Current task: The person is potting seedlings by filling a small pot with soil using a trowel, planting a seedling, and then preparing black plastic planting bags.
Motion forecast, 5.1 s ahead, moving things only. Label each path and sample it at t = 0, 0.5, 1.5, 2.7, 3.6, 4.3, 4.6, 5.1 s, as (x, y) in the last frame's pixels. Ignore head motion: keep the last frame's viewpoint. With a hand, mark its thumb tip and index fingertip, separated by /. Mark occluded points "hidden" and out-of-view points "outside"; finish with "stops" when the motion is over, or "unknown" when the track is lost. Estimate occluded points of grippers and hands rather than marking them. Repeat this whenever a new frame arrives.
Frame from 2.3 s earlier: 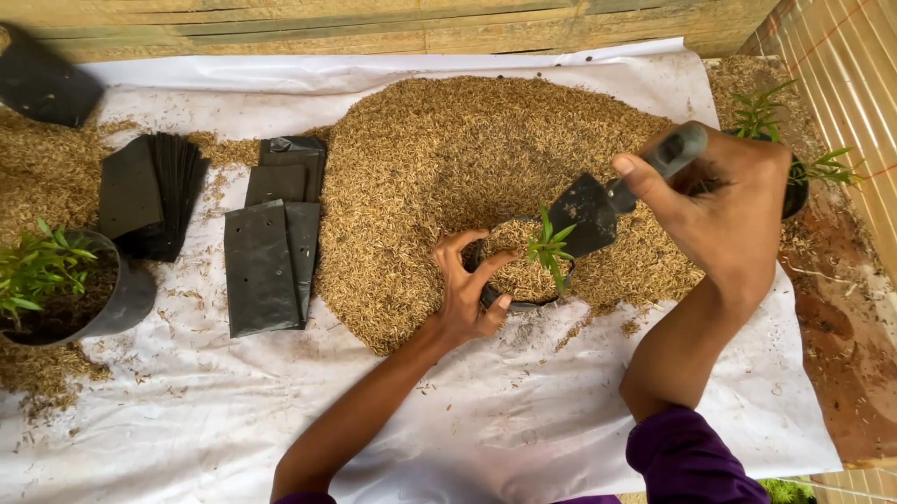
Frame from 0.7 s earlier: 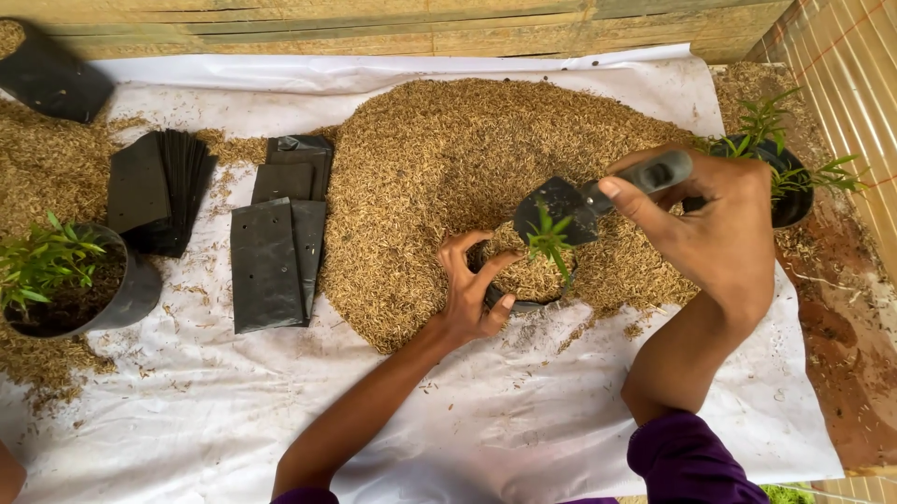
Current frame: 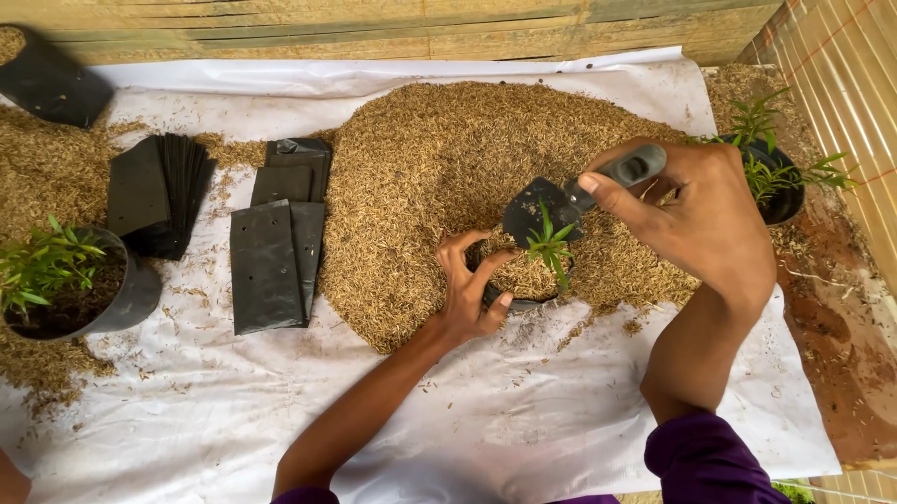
dark grey garden trowel: (577, 196) (586, 205) (595, 150) (609, 148) (622, 160) (596, 160) (545, 174) (526, 170)
left hand: (507, 289)/(513, 254) (506, 289)/(514, 254) (509, 292)/(515, 254) (568, 314)/(616, 337) (588, 412)/(610, 395) (577, 413)/(586, 414) (578, 412)/(587, 413) (571, 377)/(577, 377)
right hand: (594, 185)/(594, 174) (604, 205)/(601, 190) (610, 130)/(616, 134) (624, 125)/(635, 133) (634, 139)/(643, 149) (613, 133)/(618, 149) (561, 145)/(564, 159) (543, 153)/(537, 155)

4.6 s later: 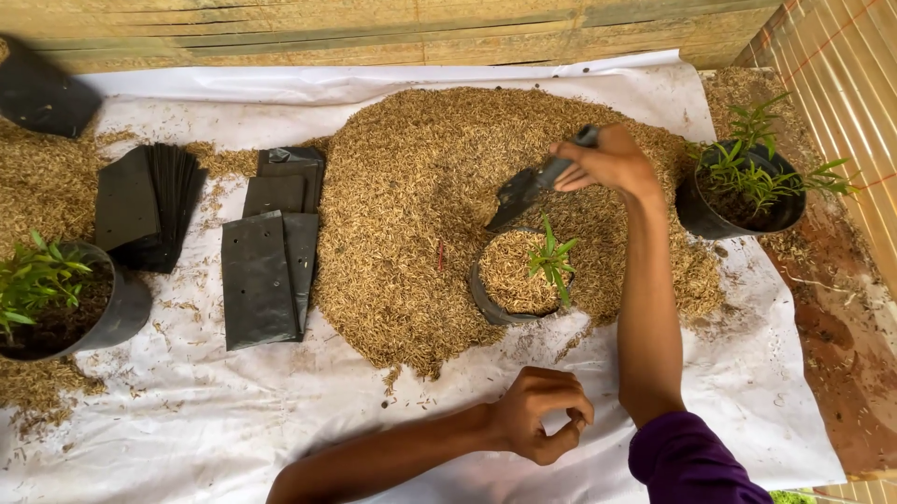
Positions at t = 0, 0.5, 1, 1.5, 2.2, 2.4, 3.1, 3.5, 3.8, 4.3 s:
dark grey garden trowel: (540, 181) (521, 176) (514, 182) (509, 180) (555, 171) (565, 179) (579, 187) (587, 187) (592, 184) (599, 187)
left hand: (575, 423)/(585, 424) (568, 387)/(574, 387) (570, 392)/(576, 393) (570, 393)/(577, 392) (568, 388)/(575, 388) (568, 389)/(575, 388) (566, 386)/(573, 385) (550, 375)/(560, 373) (440, 230)/(465, 221) (489, 243)/(489, 246)
right hand: (556, 151)/(559, 165) (538, 160)/(532, 161) (526, 154)/(526, 165) (517, 157)/(516, 170) (588, 132)/(584, 142) (600, 136)/(591, 146) (613, 139)/(602, 147) (624, 141)/(616, 150) (637, 134)/(622, 141) (644, 139)/(630, 147)

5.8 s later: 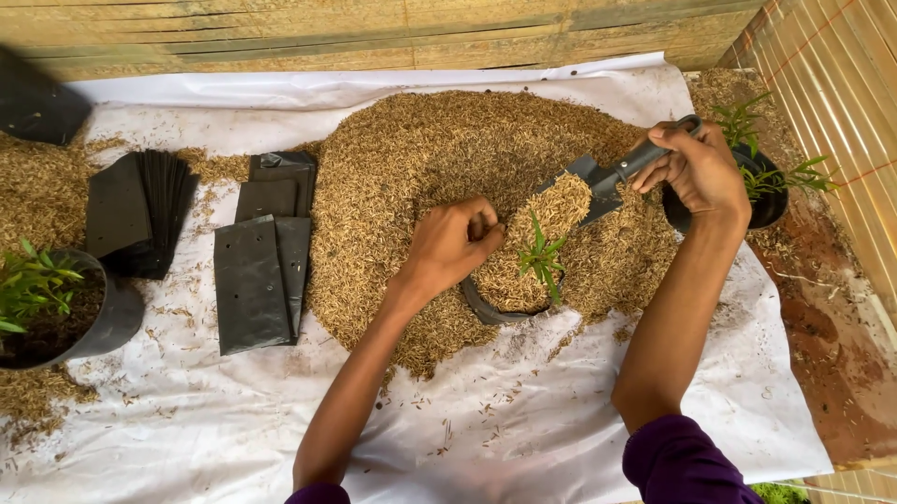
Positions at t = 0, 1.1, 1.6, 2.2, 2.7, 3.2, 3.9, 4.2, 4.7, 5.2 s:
dark grey garden trowel: (608, 182) (563, 196) (559, 196) (557, 186) (552, 193) (594, 176) (602, 197) (596, 203) (588, 202) (545, 204)
left hand: (491, 233)/(492, 235) (468, 254)/(462, 266) (459, 247)/(462, 261) (446, 232)/(455, 246) (461, 245)/(457, 249) (487, 259)/(466, 251) (496, 273)/(478, 226) (497, 278)/(483, 224) (530, 285)/(514, 179) (520, 271)/(504, 163)
right hand: (652, 134)/(643, 142) (611, 141)/(596, 148) (609, 147)/(594, 149) (615, 139)/(598, 139) (601, 146)/(585, 146) (646, 130)/(631, 134) (642, 143)/(630, 151) (632, 148)/(619, 152) (627, 152)/(614, 153) (584, 153)/(572, 153)

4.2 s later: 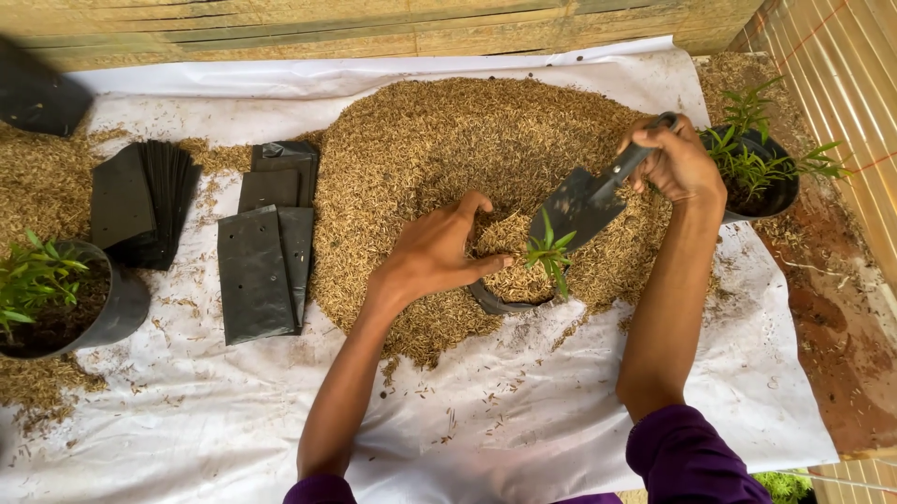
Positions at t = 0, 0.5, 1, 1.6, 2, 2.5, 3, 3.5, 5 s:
dark grey garden trowel: (601, 190) (593, 190) (549, 192) (534, 202) (547, 181) (603, 162) (523, 169) (516, 172) (622, 208)
left hand: (499, 268)/(484, 213) (532, 275)/(516, 166) (522, 261)/(506, 150) (526, 262)/(522, 157) (526, 259)/(520, 157) (524, 264)/(505, 169) (521, 264)/(512, 180) (525, 262)/(510, 179) (522, 250)/(506, 169)
right hand: (639, 133)/(625, 138) (634, 137)/(621, 139) (589, 139)/(577, 140) (563, 150)/(548, 149) (589, 126)/(579, 130) (629, 130)/(631, 143) (538, 148)/(537, 151) (530, 153)/(525, 153) (669, 158)/(655, 162)

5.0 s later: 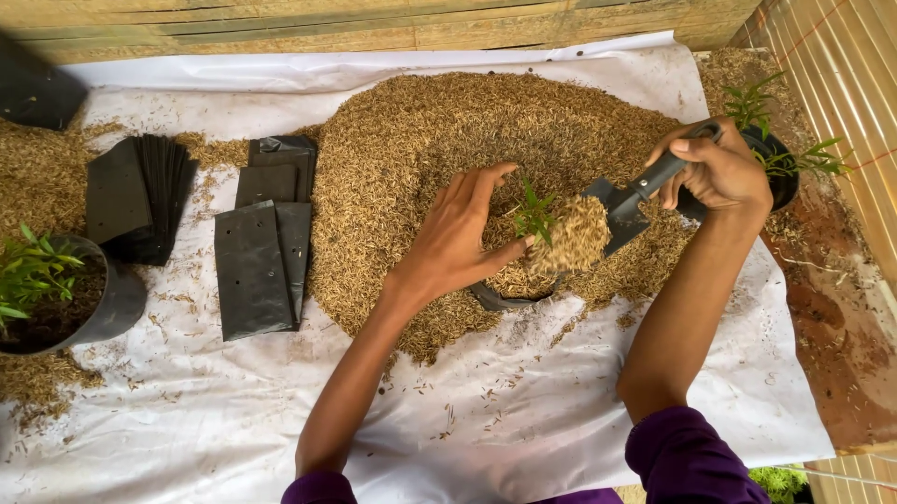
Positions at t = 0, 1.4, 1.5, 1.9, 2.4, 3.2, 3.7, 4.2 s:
dark grey garden trowel: (626, 200) (651, 189) (653, 186) (646, 193) (645, 173) (566, 188) (522, 195) (576, 188)
left hand: (525, 243)/(510, 160) (528, 267)/(513, 179) (525, 267)/(513, 181) (528, 269)/(512, 181) (510, 271)/(499, 195) (487, 222)/(484, 173) (484, 219)/(487, 182) (490, 226)/(490, 180)
right hand: (674, 150)/(660, 154) (710, 115)/(708, 137) (713, 106)/(712, 131) (696, 113)/(692, 134) (705, 106)/(696, 119) (615, 142)/(602, 140) (557, 147)/(543, 148) (621, 136)/(606, 140)

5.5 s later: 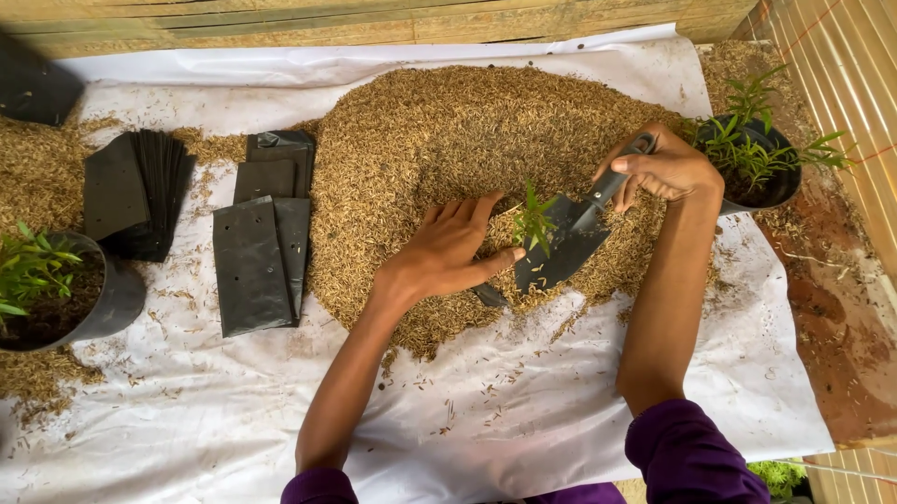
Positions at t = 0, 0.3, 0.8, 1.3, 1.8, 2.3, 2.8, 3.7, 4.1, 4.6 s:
dark grey garden trowel: (584, 216) (603, 205) (596, 207) (611, 178) (583, 178) (553, 193) (536, 192) (584, 192) (593, 174) (593, 174)
black planting bag with husks and a seedling: (516, 259) (516, 259) (516, 259) (516, 259) (516, 259) (516, 259) (516, 259) (516, 259) (516, 259) (544, 240)
left hand: (519, 253)/(499, 192) (513, 263)/(498, 193) (507, 272)/(488, 192) (522, 283)/(485, 179) (514, 266)/(471, 174) (503, 306)/(480, 184) (487, 315)/(478, 184) (456, 296)/(482, 204) (478, 303)/(476, 213) (500, 290)/(485, 221)
right hand: (623, 168)/(598, 165) (646, 162)/(632, 164) (635, 161)/(621, 165) (655, 128)/(647, 138) (635, 130)/(617, 131) (599, 140)/(580, 141) (583, 142)/(567, 141) (585, 142)/(610, 130) (585, 240)/(550, 200) (573, 273)/(566, 218)

